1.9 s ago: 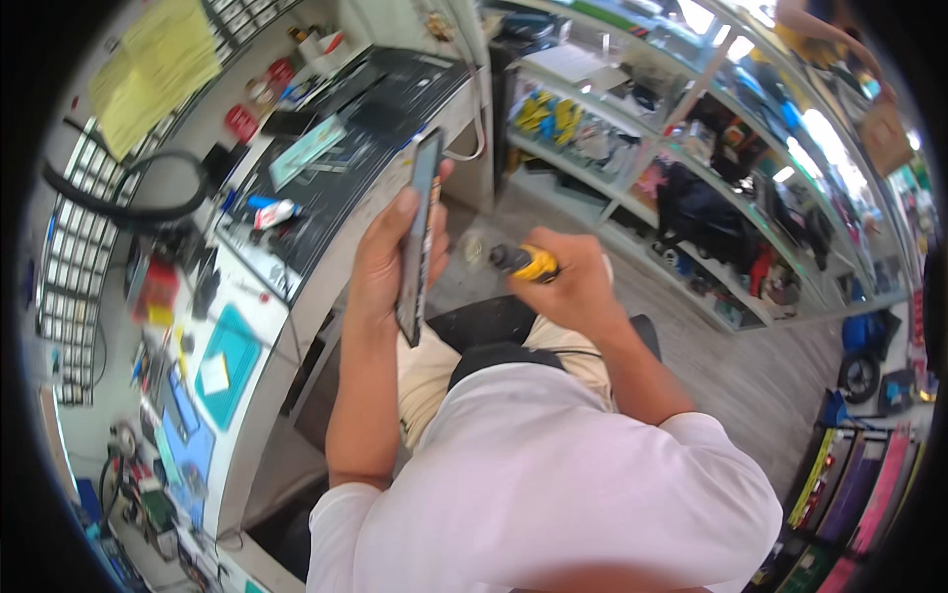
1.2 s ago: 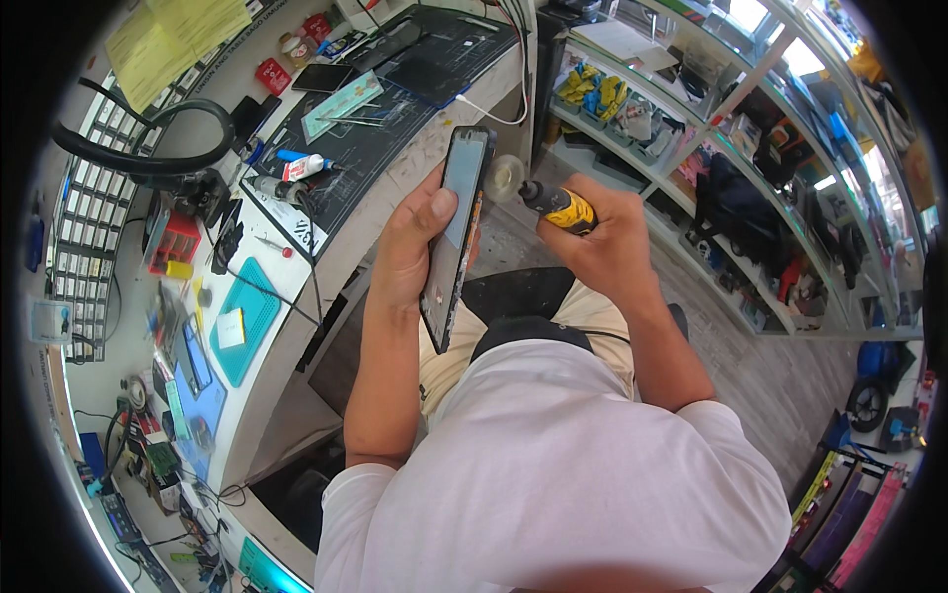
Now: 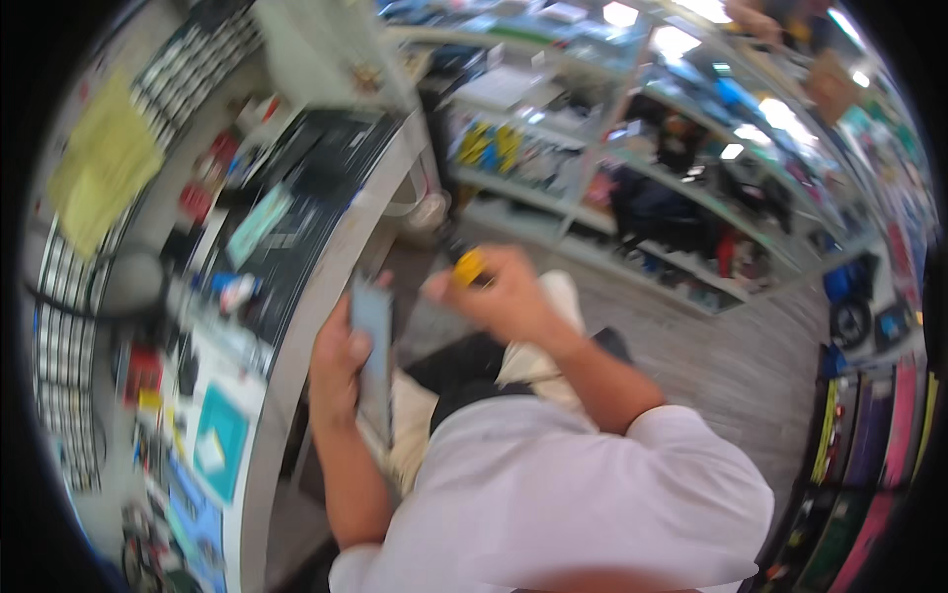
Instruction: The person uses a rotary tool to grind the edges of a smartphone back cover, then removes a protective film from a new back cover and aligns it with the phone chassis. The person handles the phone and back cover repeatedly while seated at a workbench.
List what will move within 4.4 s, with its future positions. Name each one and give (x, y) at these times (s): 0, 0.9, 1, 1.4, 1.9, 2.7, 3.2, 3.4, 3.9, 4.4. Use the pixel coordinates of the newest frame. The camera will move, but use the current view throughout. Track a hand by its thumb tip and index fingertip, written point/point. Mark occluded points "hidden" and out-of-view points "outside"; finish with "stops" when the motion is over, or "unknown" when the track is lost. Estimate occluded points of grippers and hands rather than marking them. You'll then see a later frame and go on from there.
yellow and black rotary tool: (470, 267) (452, 299) (473, 289) (466, 311) (465, 292) (445, 283) (485, 257) (473, 306) (468, 327) (458, 327)
silver phone chassis with black edges: (373, 360) (384, 308) (377, 307) (370, 311) (373, 317) (402, 320) (413, 269) (393, 284) (354, 308) (353, 307)
left hand: (363, 335)/(373, 287) (414, 335)/(372, 267) (411, 339)/(366, 267) (406, 350)/(362, 264) (406, 359)/(369, 266) (404, 357)/(399, 276) (328, 303)/(323, 283) (340, 296)/(369, 278) (324, 283)/(347, 266) (320, 280)/(343, 261)
right hand: (430, 293)/(446, 296) (424, 314)/(447, 307) (446, 308)/(464, 301) (456, 328)/(458, 309) (455, 311)/(458, 293) (417, 308)/(436, 311) (455, 267)/(469, 273) (442, 318)/(453, 304) (456, 349)/(456, 332) (446, 346)/(450, 327)

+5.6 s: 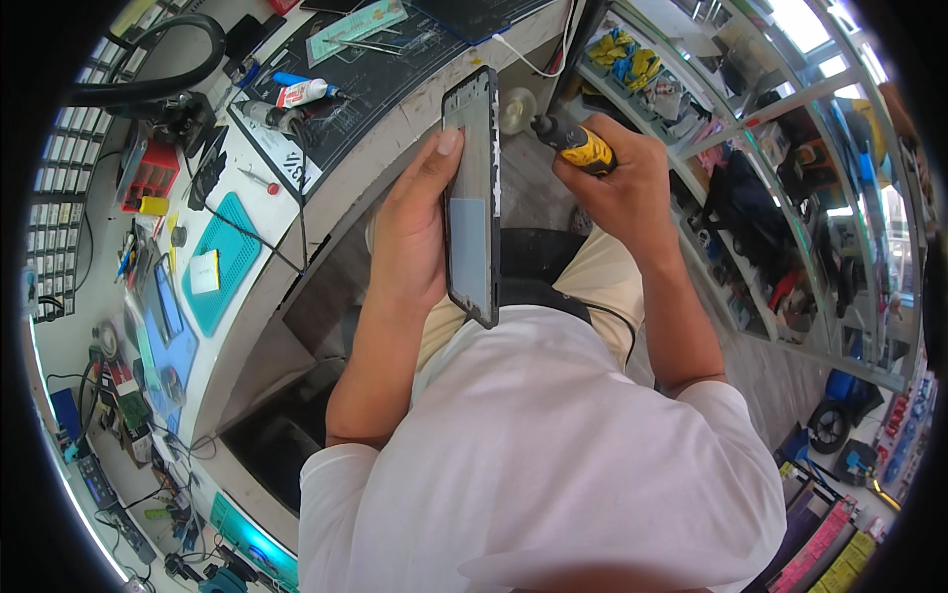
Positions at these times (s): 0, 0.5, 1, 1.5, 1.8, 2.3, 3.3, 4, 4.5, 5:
yellow and black rotary tool: (584, 148) (589, 127) (598, 170) (595, 198) (585, 182) (551, 124) (623, 169) (627, 196) (651, 226) (708, 327)
silver phone chassis with black edges: (472, 197) (472, 210) (471, 232) (472, 247) (477, 254) (455, 268) (393, 237) (427, 211) (453, 217) (501, 208)
left hand: (442, 129)/(481, 125) (448, 139)/(478, 122) (453, 197)/(498, 145) (461, 225)/(500, 166) (466, 231)/(496, 174) (451, 248)/(477, 193) (370, 199)/(407, 156) (422, 165)/(449, 156) (450, 185)/(467, 174) (497, 181)/(514, 180)
right hand: (553, 164)/(572, 146) (559, 142)/(579, 125) (563, 189)/(578, 168) (566, 213)/(579, 192) (560, 199)/(576, 180) (546, 176)/(543, 132) (601, 221)/(611, 151) (607, 195)/(607, 216) (642, 233)/(653, 228) (696, 319)/(690, 325)

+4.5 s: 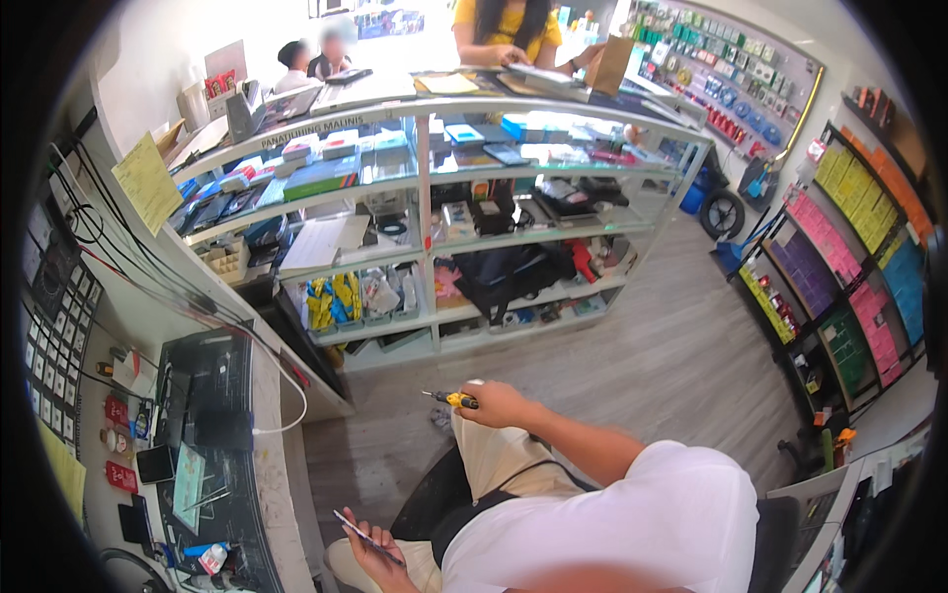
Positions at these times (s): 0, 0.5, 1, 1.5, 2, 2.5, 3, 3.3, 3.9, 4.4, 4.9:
yellow and black rotary tool: (461, 400) (574, 370) (531, 385) (463, 395) (425, 402) (502, 382) (533, 378) (534, 380) (534, 382) stops
silver phone chassis with black edges: (369, 540) (385, 499) (379, 515) (376, 558) (379, 579) (376, 525) (383, 502) stops
left hand: (344, 527)/(344, 508) (363, 490)/(370, 476) (357, 507)/(359, 494) (352, 559)/(355, 547) (354, 582)/(369, 577) (349, 521)/(363, 517) (362, 493)/(370, 483) (359, 492)/(371, 490) stops
right hand: (461, 413)/(464, 397) (564, 377)/(568, 383) (525, 385)/(535, 394) (460, 395)/(474, 400) (424, 409)/(437, 405) (487, 386)/(499, 391) (520, 380)/(526, 386) (523, 381)/(529, 388) (522, 387)/(529, 395) stops

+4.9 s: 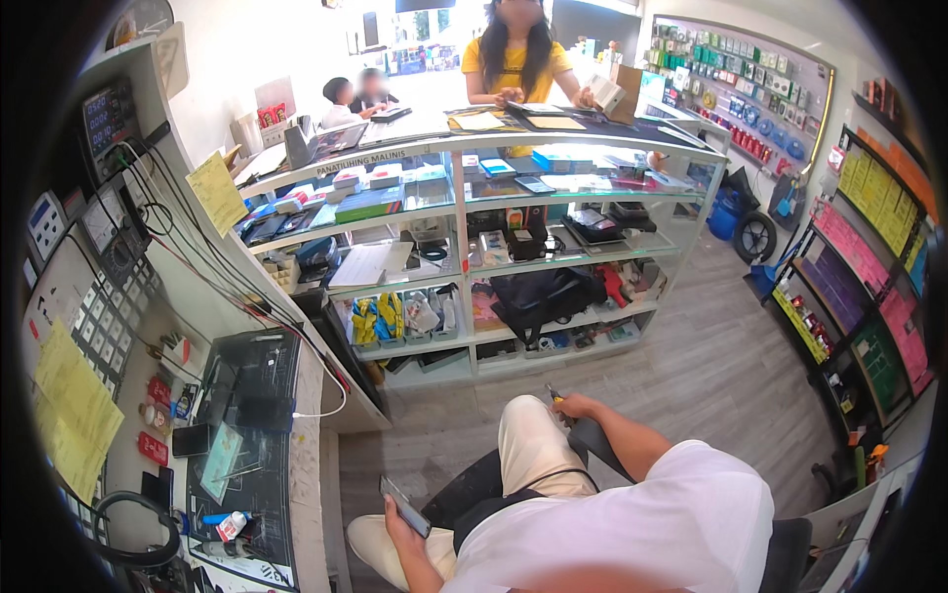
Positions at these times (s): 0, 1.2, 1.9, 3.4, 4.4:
yellow and black rotary tool: (558, 400) (569, 389) (260, 363) stops
silver phone chassis with black edges: (406, 507) (407, 510) (379, 554) (304, 529) (249, 429)
left hand: (383, 498)/(396, 497) (384, 499)/(394, 492) (348, 543)/(349, 521) (282, 542)/(281, 527) (295, 584)/(291, 559)
right hand: (549, 408)/(555, 415) (558, 384)/(566, 387) (268, 377)/(263, 356) (341, 510)/(332, 506) (257, 451)/(269, 488)

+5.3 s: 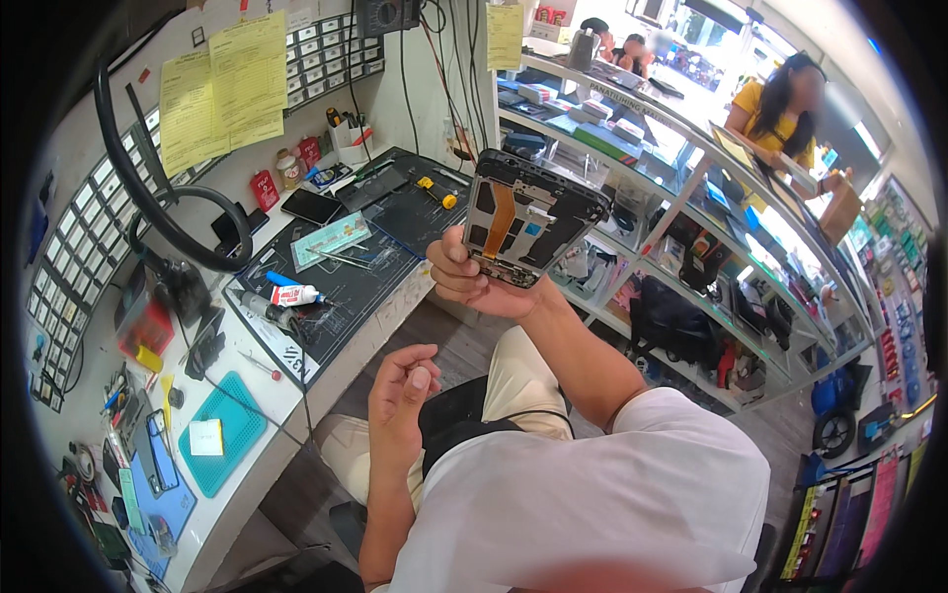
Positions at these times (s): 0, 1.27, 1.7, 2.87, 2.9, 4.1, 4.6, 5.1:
silver phone chassis with black edges: (529, 219) (538, 375) (449, 275) (372, 303) (369, 302) (364, 279) stops
left hand: (423, 370)/(432, 350) (488, 324)/(557, 319) (372, 262)/(448, 241) (321, 310)/(343, 252) (318, 313)/(338, 255) (353, 285)/(351, 257) stops
right hand: (491, 231)/(463, 262) (505, 298)/(484, 306) (536, 236)/(511, 237) (502, 325)/(501, 360) (499, 326)/(498, 361) (587, 325)/(583, 346) (589, 354)/(591, 368) (597, 377)/(608, 387)

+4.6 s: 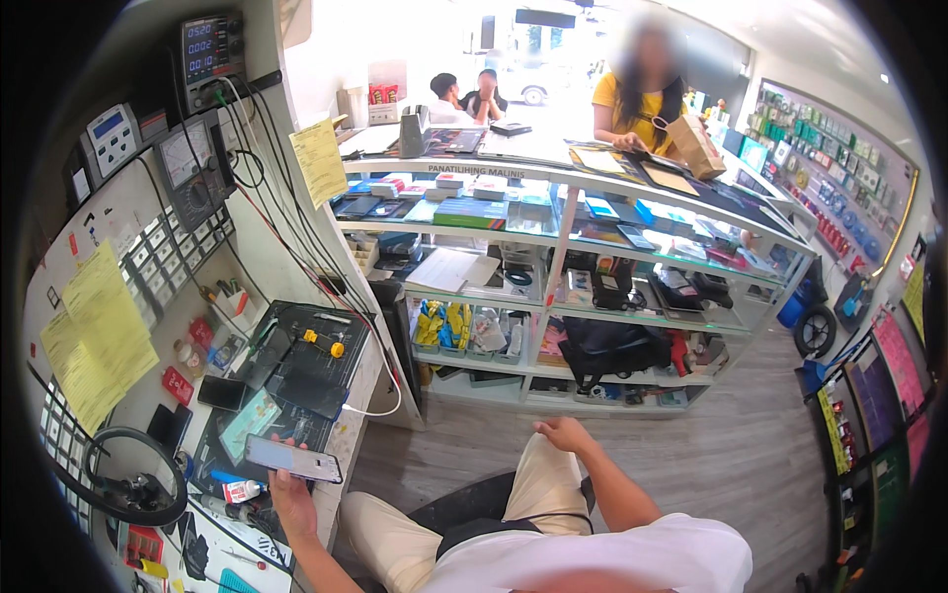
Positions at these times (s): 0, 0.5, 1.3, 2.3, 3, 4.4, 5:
right hand: (535, 425)/(544, 434) (555, 438)/(570, 438) (530, 457)/(540, 440) (528, 456)/(536, 447) (533, 447)/(543, 436) (522, 452)/(528, 449) (521, 441)/(523, 442)

